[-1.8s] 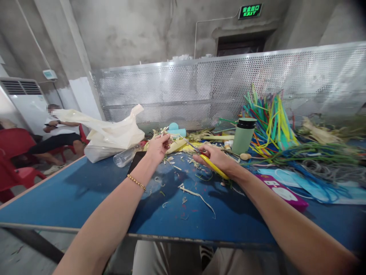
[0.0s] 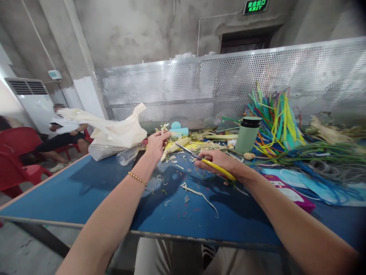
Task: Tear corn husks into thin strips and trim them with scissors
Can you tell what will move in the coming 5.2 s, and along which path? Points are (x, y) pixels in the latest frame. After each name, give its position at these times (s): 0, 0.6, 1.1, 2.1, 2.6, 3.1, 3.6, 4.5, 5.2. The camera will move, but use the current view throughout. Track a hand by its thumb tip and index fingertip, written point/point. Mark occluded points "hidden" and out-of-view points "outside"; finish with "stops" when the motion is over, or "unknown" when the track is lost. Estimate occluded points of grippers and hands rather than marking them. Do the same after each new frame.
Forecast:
scissors with red and yellow handles: (207, 163) (207, 161) (210, 164) (211, 163) (213, 163) (230, 164) (249, 165) stops
small bunch of thin husk strips: (164, 131) (166, 131) (167, 132) (173, 137) (171, 135) (183, 144) (196, 153) stops
left hand: (172, 133)/(168, 134) (173, 132)/(170, 132) (173, 133)/(170, 133) (181, 137)/(176, 138) (177, 135)/(174, 136) (188, 148)/(185, 148) (199, 156)/(193, 159) (197, 156)/(195, 158) (202, 158)/(197, 162)

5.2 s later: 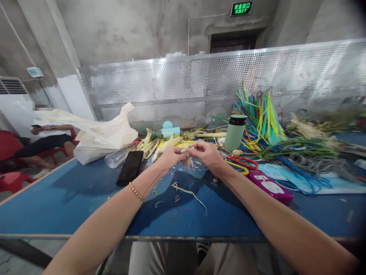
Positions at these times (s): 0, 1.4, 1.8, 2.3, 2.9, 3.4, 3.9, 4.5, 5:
small bunch of thin husk strips: (186, 154) (187, 152) (178, 149) (179, 157) (176, 149) (177, 147) (179, 147) (174, 150) (175, 149)
left hand: (191, 157)/(187, 161) (188, 150)/(187, 152) (175, 144)/(172, 147) (179, 154)/(176, 152) (177, 148)/(174, 148) (181, 151)/(177, 147) (182, 151)/(178, 146) (178, 152)/(173, 147) (177, 151)/(173, 146)
right hand: (187, 149)/(189, 152) (185, 153)/(190, 157) (205, 141)/(204, 145) (188, 163)/(190, 163) (182, 149)/(186, 151) (180, 150)/(184, 154) (180, 151)/(181, 155) (200, 149)/(199, 151) (199, 156)/(196, 155)

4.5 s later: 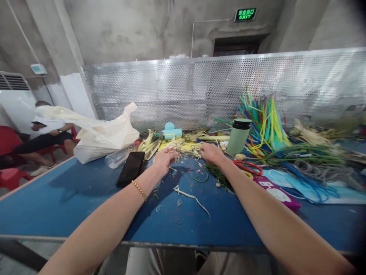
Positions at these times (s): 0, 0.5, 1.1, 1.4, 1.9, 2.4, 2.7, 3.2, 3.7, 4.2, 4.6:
left hand: (180, 154)/(176, 149) (180, 153)/(176, 148) (181, 150)/(179, 145) (185, 153)/(182, 148) (186, 156)/(185, 153) (175, 149)/(173, 147) (176, 151)/(174, 149) (176, 151)/(174, 149) (175, 150)/(174, 149) (186, 156)/(185, 151) (183, 153)/(182, 147)
right hand: (203, 152)/(202, 154) (201, 160)/(198, 158) (191, 161)/(188, 152) (189, 156)/(189, 145) (190, 152)/(189, 143) (195, 149)/(194, 149) (190, 159)/(188, 161) (196, 157)/(192, 159) (193, 158)/(192, 162) (191, 150)/(190, 153) (191, 146)/(189, 147)

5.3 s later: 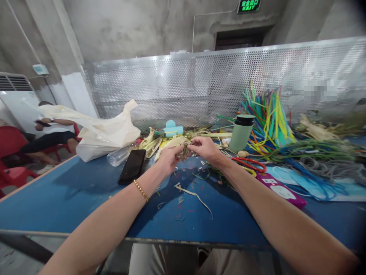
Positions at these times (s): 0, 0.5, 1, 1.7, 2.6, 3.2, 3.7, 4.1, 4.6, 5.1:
small bunch of thin husk strips: (185, 149) (185, 148) (176, 144) (171, 146) stops
left hand: (185, 147)/(187, 145) (188, 151)/(188, 148) (183, 147)/(180, 145) (178, 147)/(175, 145) stops
right hand: (188, 147)/(192, 149) (188, 148)/(189, 149) (200, 141)/(196, 141) (200, 149)/(200, 150) (201, 156)/(201, 156) (198, 153)/(200, 150) (204, 140)/(204, 142) (203, 137)/(205, 135) (202, 150)/(202, 150) (199, 152)/(198, 150)

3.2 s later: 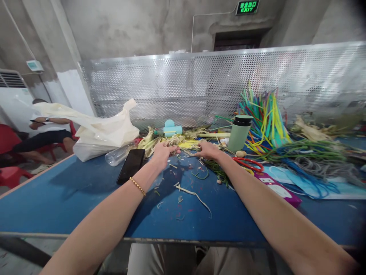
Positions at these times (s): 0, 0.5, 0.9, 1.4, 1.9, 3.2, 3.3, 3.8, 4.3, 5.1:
small bunch of thin husk strips: (171, 145) (169, 144) (171, 144) (170, 145) (170, 144) (168, 142) (169, 142) (176, 144) (170, 155) (189, 155)
left hand: (178, 147)/(176, 145) (178, 147)/(176, 146) (178, 148)/(176, 146) (178, 148)/(176, 146) (178, 148)/(175, 146) (177, 145)/(173, 144) (178, 146)/(174, 144) (183, 148)/(181, 147) (179, 147)/(179, 147) (195, 167)/(190, 170)
right hand: (197, 153)/(199, 150) (203, 140)/(203, 142) (203, 137)/(204, 135) (201, 150)/(201, 150) (198, 151)/(197, 150) unknown

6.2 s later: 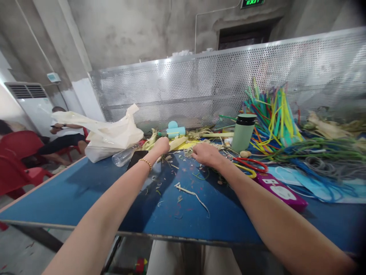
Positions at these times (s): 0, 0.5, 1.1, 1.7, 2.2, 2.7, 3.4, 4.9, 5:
broad pale corn husk: (176, 143) (174, 131) (189, 131) (176, 138) (176, 137) (177, 141) (169, 135) (182, 136) (183, 135)
left hand: (169, 148)/(169, 148) (167, 142)/(169, 142) (184, 146)/(179, 143) (178, 147)/(175, 149) (178, 146)/(175, 148) (182, 146)/(180, 151) (176, 147)/(177, 145) (176, 152)/(172, 153) (175, 151)/(171, 152)
right hand: (193, 154)/(196, 156) (191, 153)/(193, 156) (188, 144)/(188, 145) (183, 144)/(186, 141) (190, 132)/(192, 130) (186, 132)/(194, 144) (182, 139)/(184, 144) (182, 144)/(186, 145) (185, 139)/(189, 143)

